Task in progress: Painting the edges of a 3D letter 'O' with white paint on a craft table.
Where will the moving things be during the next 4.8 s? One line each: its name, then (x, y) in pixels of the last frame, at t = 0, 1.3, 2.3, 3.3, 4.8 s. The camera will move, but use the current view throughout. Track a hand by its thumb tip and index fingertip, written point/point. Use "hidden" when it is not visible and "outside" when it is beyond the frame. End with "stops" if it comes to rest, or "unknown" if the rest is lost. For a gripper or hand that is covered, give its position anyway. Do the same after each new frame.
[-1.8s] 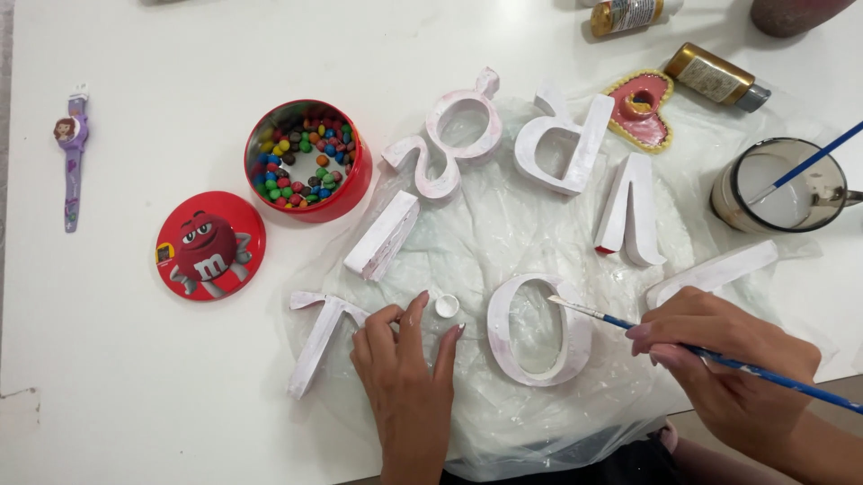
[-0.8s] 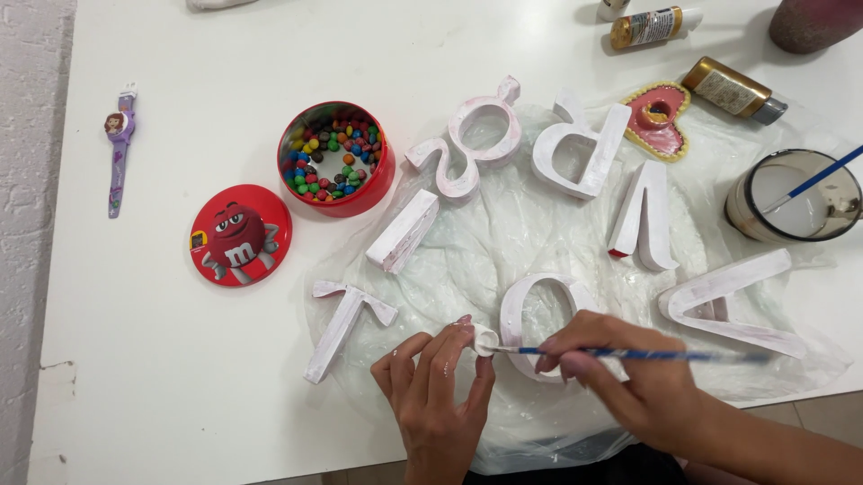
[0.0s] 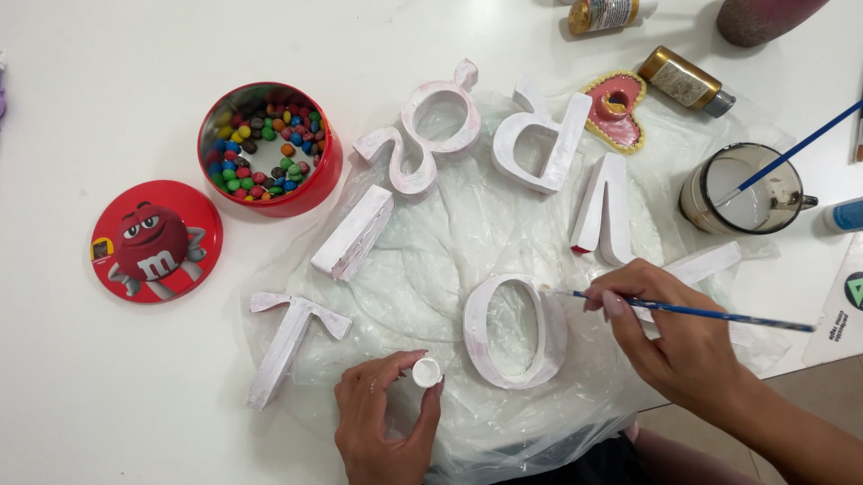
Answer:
blue paintbrush with white paint smears: (677, 310) (753, 346) outside (702, 351) (695, 301)
right hand: (608, 295)/(591, 294) (668, 323)/(649, 329) outside (646, 358)/(626, 356) (635, 313)/(611, 324)

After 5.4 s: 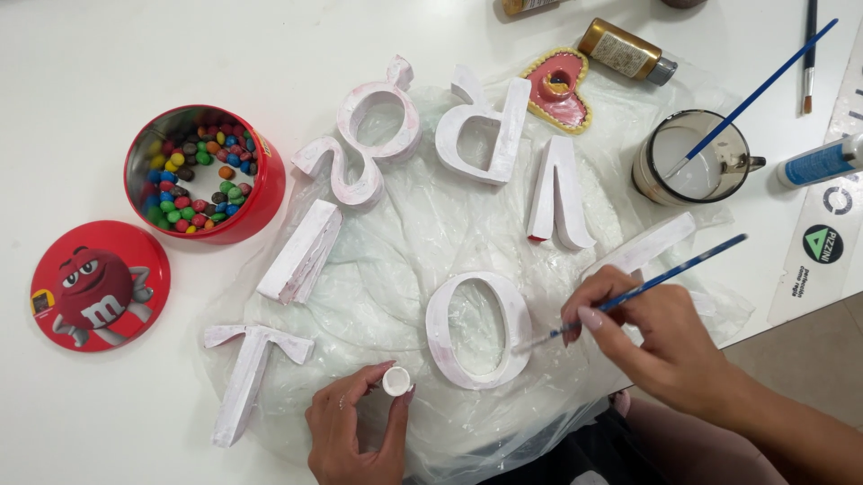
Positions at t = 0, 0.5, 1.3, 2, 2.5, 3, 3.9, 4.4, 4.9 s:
blue paintbrush with white paint smears: (631, 294) (643, 271) (597, 231) (509, 405) (591, 348) (540, 454) (527, 444) (550, 439) (521, 438)
right hand: (588, 304)/(568, 325) (588, 299)/(569, 318) (560, 247)/(548, 275) (458, 413)/(440, 403) (524, 377)/(510, 365) (525, 436)/(501, 434) (506, 432)/(479, 419) (523, 418)/(497, 413) (496, 411)/(475, 398)

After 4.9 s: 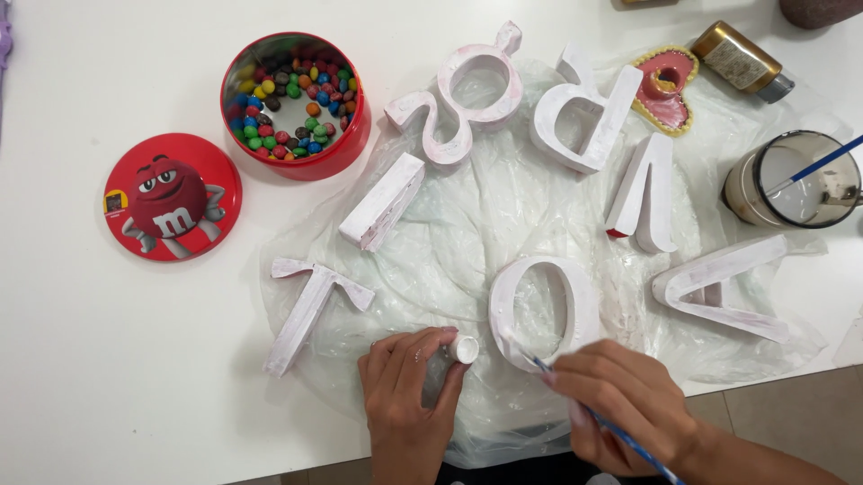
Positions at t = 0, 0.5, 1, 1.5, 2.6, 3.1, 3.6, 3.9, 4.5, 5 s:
blue paintbrush with white paint smears: (599, 416) (616, 419) (611, 401) (616, 425) (721, 404) (682, 365) (608, 400) (644, 412) (653, 427) (724, 434)
right hand: (573, 387)/(552, 371) (588, 397)/(560, 394) (563, 356)/(541, 339) (584, 404)/(561, 384) (673, 392)/(647, 385) (628, 363)/(608, 355) (575, 370)/(558, 350) (611, 386)/(585, 382) (620, 401)/(591, 401) (726, 425)/(678, 420)

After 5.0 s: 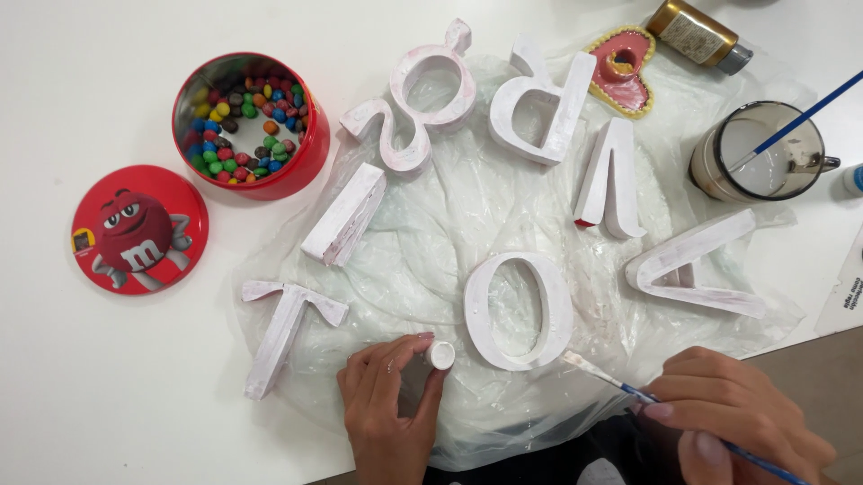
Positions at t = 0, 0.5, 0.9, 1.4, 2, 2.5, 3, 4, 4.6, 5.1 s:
blue paintbrush with white paint smears: (688, 424) (726, 406) (689, 345) (582, 340) (608, 271) (744, 246) (645, 322) (668, 202) (787, 383) (831, 369)
small white paint cap: (441, 354) (443, 351) (442, 350) (440, 354) (438, 354) (440, 354) (445, 356) (456, 360) (439, 369) (401, 354)
white 3D letter O: (518, 311) (518, 311) (518, 311) (510, 287) (510, 221) (495, 203) stops
left hand: (439, 356)/(428, 347) (448, 349)/(435, 342) (441, 347)/(430, 339) (438, 355)/(425, 345) (439, 357)/(424, 348) (440, 363)/(426, 345) (445, 370)/(437, 343) (456, 360)/(445, 353) (441, 375)/(436, 354) (424, 358)/(410, 350)
right hand: (688, 416)/(645, 413) (710, 394)/(678, 374) (630, 314)/(624, 304) (550, 290)/(539, 283) (561, 223)/(549, 214) (623, 213)/(607, 210) (622, 306)/(596, 284) (617, 222)/(601, 222) (768, 378)/(752, 362) (857, 418)/(843, 397)

